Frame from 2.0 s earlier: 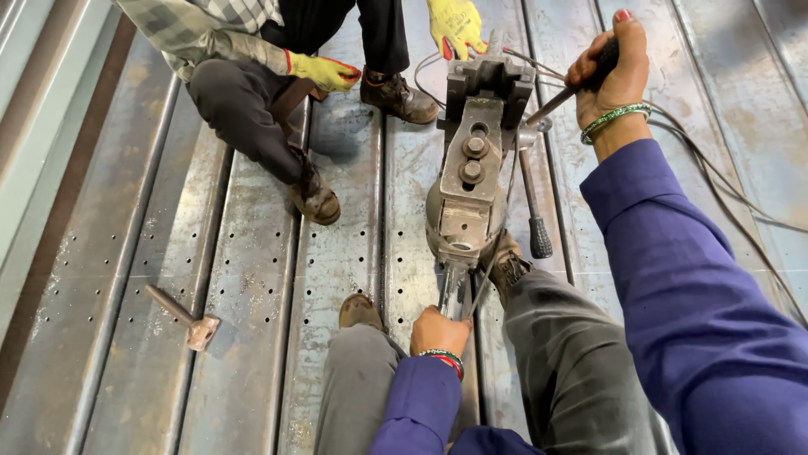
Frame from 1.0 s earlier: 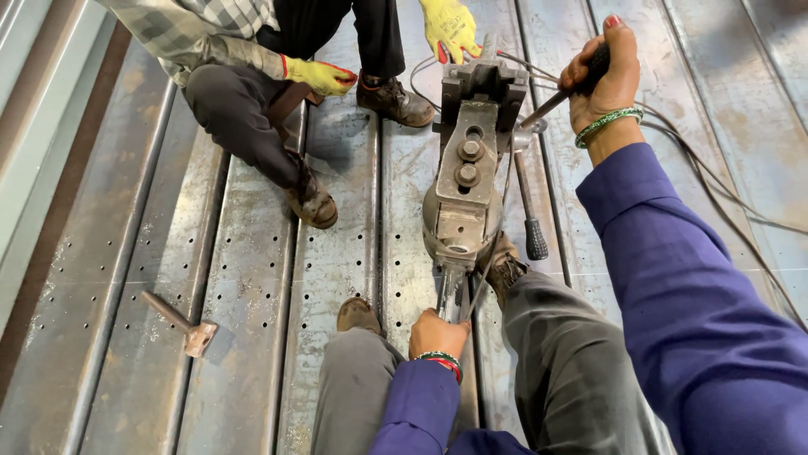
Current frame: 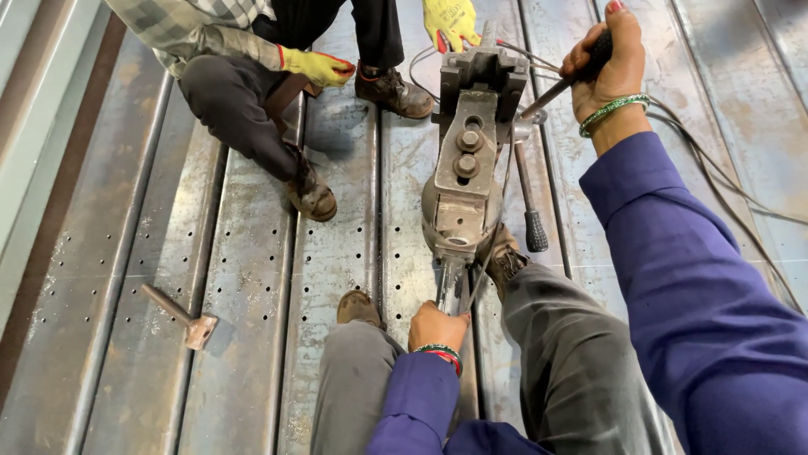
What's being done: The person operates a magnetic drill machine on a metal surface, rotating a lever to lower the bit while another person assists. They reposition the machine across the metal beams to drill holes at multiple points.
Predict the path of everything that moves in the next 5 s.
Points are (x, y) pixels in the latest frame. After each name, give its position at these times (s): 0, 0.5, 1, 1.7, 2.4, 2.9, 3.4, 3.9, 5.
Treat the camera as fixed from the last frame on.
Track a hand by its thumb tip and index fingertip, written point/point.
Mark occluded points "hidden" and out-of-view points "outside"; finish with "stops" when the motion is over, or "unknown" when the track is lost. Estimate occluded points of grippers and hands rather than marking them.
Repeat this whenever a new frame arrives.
right hand: (622, 6)/(600, 42) (621, 8)/(599, 40) outside/(600, 30) (616, 8)/(597, 47) (618, 9)/(597, 46) (618, 10)/(598, 47) (619, 13)/(598, 48) (621, 14)/(598, 49) (621, 23)/(599, 53)

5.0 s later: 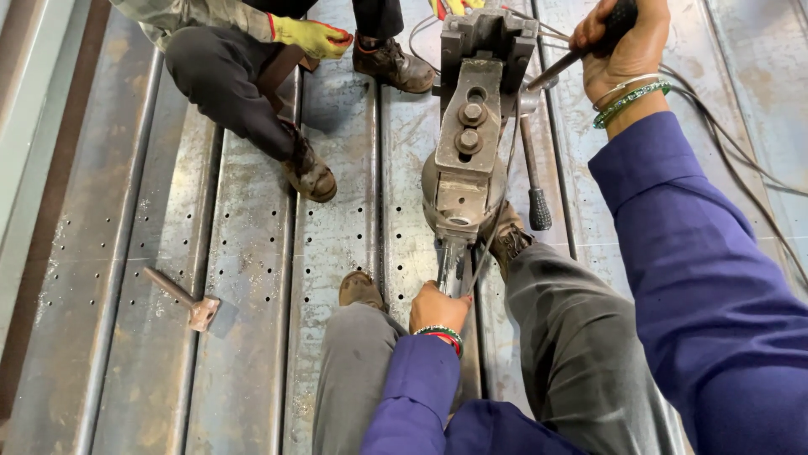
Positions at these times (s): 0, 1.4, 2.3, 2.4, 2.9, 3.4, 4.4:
grey magnetic drill machine: (470, 142) (469, 156) (475, 149) (471, 142) (473, 165) (466, 184) (461, 170)
left hand: (468, 296)/(436, 290) (565, 249)/(535, 237) (468, 314)/(436, 304) (463, 320)/(447, 313) (465, 339)/(455, 331) (473, 353)/(464, 345) (478, 338)/(471, 331)
right hand: outside/(615, 17) outside (556, 171)/(549, 165) (557, 168)/(552, 166) (560, 179)/(555, 171) (555, 187)/(545, 172) (533, 207)/(535, 179)

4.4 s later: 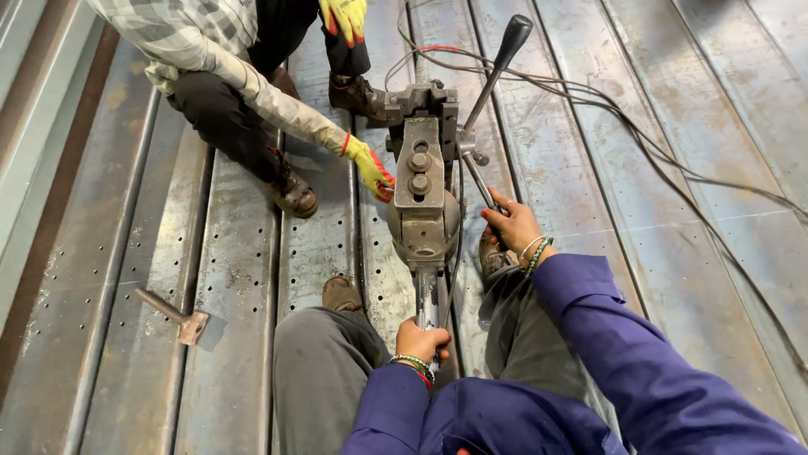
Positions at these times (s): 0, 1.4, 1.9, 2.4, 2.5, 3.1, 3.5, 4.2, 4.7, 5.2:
left hand: (445, 333)/(439, 329) (449, 330)/(419, 330) (445, 330)/(426, 328) (456, 328)/(413, 327) (450, 330)/(418, 332) stops
right hand: (485, 214)/(486, 190) (541, 23)/(532, 31) (535, 27)/(527, 46) (533, 33)/(524, 50) (536, 36)/(527, 54) (535, 32)/(525, 49) (534, 28)/(526, 46) (530, 31)/(522, 48) (531, 30)/(523, 49) (520, 36)/(518, 58)

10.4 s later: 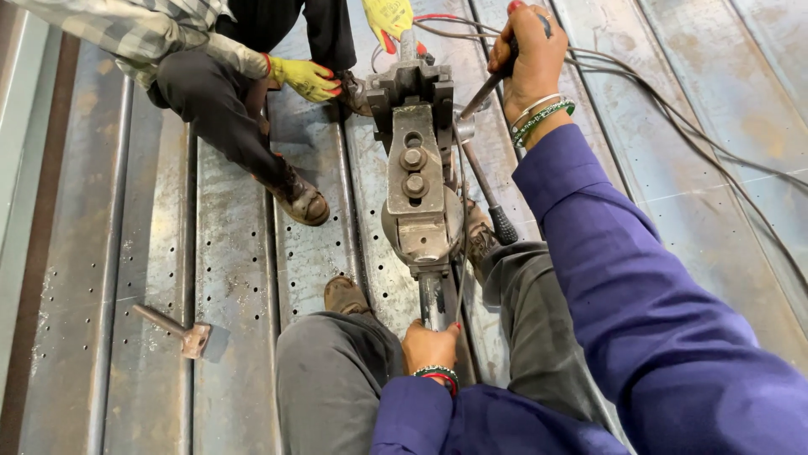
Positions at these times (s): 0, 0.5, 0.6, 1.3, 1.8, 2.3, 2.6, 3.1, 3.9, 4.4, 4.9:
right hand: (518, 9)/(516, 37) (521, 10)/(519, 35) (520, 11)/(518, 36) (522, 14)/(522, 39) (524, 14)/(521, 41) (526, 19)/(526, 43) (525, 19)/(522, 43) (525, 21)/(523, 48) (523, 23)/(524, 49) stops

